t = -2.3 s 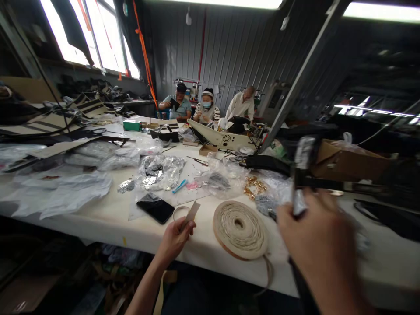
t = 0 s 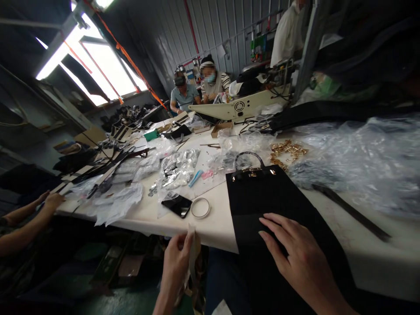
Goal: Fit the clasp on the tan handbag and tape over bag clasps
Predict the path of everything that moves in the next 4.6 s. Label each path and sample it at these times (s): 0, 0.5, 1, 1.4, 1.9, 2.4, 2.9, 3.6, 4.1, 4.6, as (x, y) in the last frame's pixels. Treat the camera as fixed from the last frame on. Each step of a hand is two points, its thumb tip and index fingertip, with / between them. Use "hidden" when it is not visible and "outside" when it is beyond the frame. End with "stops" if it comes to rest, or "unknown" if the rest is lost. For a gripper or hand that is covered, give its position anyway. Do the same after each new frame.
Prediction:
black handbag with gold clasps: (276, 232) (276, 232) (276, 232) (276, 232) (276, 232) (276, 232) (276, 232) (276, 232) (262, 218) (262, 216)
small roll of clear tape: (200, 207) (200, 205) (227, 207) (232, 206) (233, 214) (230, 216) (218, 207) (211, 203) (207, 201) (207, 201)
beige webbing strip: (193, 245) (190, 234) stops
left hand: (191, 232)/(190, 241) (205, 214)/(207, 216) (230, 213)/(225, 221) (237, 214)/(234, 221) (236, 216)/(240, 211) (233, 215)/(238, 219) (218, 203)/(220, 210) (210, 207)/(217, 193) (242, 188)/(249, 178) (250, 189)/(254, 178)
right hand: (264, 233)/(260, 221) (265, 232)/(261, 221) (241, 211)/(237, 196) (242, 210)/(239, 205) (247, 213)/(242, 218) (248, 213)/(242, 218) (252, 212)/(247, 219) (261, 187)/(255, 179) (263, 186)/(253, 176) (261, 184)/(252, 173)

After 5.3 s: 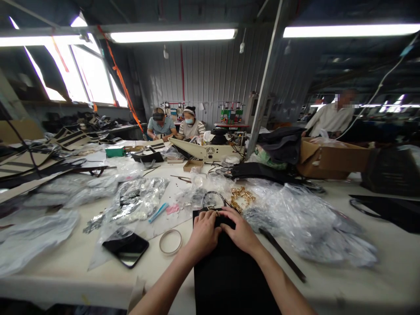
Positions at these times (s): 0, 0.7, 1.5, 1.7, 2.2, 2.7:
black handbag with gold clasps: (226, 267) (228, 285) (228, 283) stops
right hand: (224, 224)/(218, 213) (222, 223)/(217, 212) (218, 216)/(214, 211) (218, 214)/(214, 210) (217, 211)/(213, 212) (232, 223)/(233, 214)

